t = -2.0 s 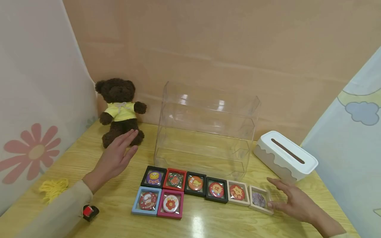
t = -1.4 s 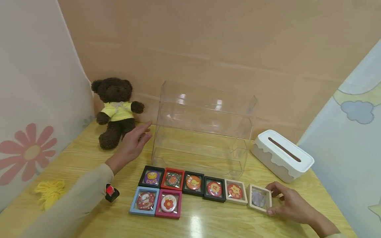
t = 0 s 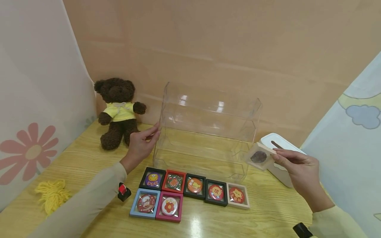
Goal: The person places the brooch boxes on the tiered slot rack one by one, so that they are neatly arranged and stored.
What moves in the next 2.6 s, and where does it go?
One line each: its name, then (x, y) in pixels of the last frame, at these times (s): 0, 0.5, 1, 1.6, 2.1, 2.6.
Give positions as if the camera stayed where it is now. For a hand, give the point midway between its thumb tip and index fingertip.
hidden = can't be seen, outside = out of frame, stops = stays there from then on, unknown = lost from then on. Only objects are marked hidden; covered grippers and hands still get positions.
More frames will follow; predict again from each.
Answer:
beige box with purple brooch: (260, 157) (232, 131) (218, 118) (203, 117) (198, 121) (194, 120)
right hand: (281, 156) (251, 130) (234, 117) (216, 114) (210, 117) (206, 117)

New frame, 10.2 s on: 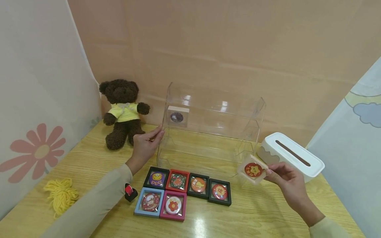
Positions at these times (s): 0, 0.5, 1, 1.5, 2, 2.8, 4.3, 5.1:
beige box with red star brooch: (253, 170) (251, 160) (244, 151) (239, 139) (233, 126) (218, 118) (204, 119) (201, 121)
right hand: (273, 173) (272, 166) (264, 157) (259, 145) (252, 132) (236, 121) (217, 118) (213, 117)

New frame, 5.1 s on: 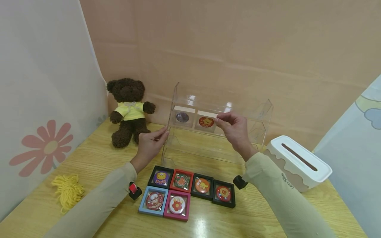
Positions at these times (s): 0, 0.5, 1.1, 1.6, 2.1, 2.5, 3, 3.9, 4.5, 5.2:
right hand: (218, 118) (217, 118) (222, 119) (225, 135) (233, 153) (237, 165) (239, 188) (235, 199) (236, 196) (236, 199)

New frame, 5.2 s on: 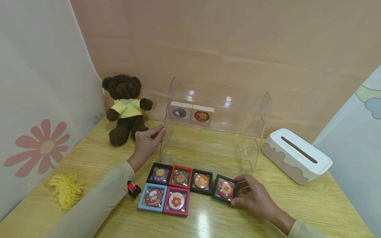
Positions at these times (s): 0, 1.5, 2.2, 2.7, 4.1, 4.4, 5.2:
black box with red brooch: (226, 189) (229, 185) (235, 176) (237, 169) (239, 134) (238, 125) (234, 112)
right hand: (236, 194) (245, 188) (253, 181) (256, 175) (258, 138) (256, 128) (253, 115)

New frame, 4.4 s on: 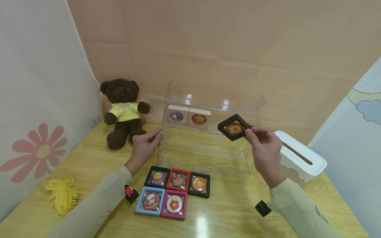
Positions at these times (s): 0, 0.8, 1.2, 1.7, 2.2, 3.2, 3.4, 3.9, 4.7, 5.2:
black box with red brooch: (234, 128) (231, 115) (227, 115) (222, 119) (221, 121) stops
right hand: (252, 131) (249, 117) (244, 114) (237, 116) (234, 118) (234, 118) (238, 118) (235, 137) (216, 179) (209, 188)

